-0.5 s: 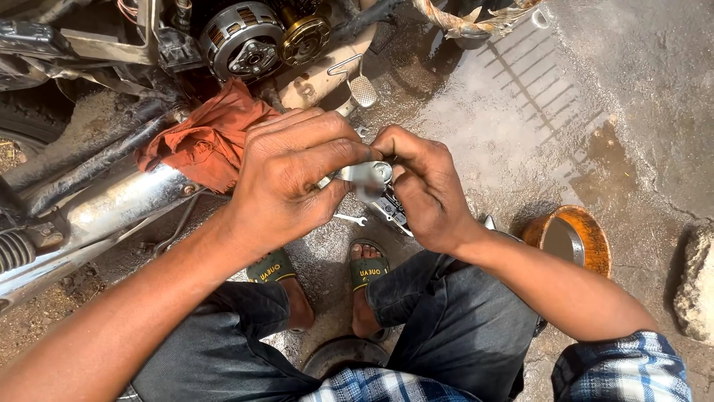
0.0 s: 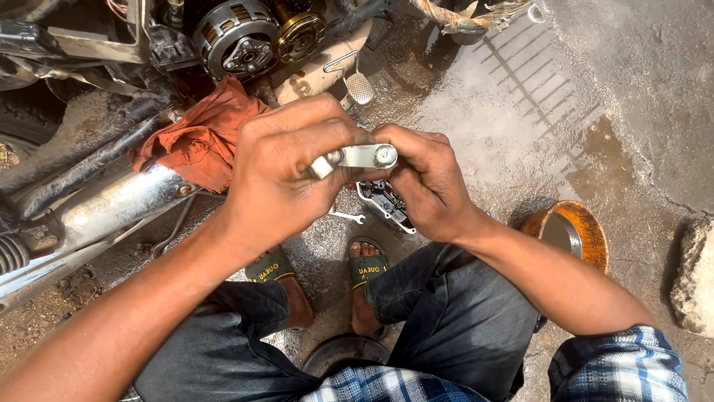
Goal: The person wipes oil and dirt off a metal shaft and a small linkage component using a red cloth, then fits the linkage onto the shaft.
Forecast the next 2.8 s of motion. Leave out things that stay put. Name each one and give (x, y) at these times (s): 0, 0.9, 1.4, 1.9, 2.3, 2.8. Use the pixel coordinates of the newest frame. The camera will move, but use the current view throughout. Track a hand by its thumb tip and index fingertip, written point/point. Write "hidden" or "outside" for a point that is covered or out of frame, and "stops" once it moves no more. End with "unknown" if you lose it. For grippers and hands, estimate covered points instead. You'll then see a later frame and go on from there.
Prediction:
silver metal shaft with linkage arm: (366, 156) (356, 101) (379, 122) (377, 138) (380, 147) (388, 157)
left hand: (353, 164)/(365, 147) (369, 136)/(368, 114) (368, 145)/(373, 137) (372, 161)/(369, 139) (378, 166)/(376, 135) (364, 166)/(376, 143)
right hand: (391, 166)/(362, 164) (370, 135)/(388, 103) (404, 122)/(424, 82) (381, 144)/(381, 110) (384, 155)/(392, 123) (394, 176)/(395, 147)

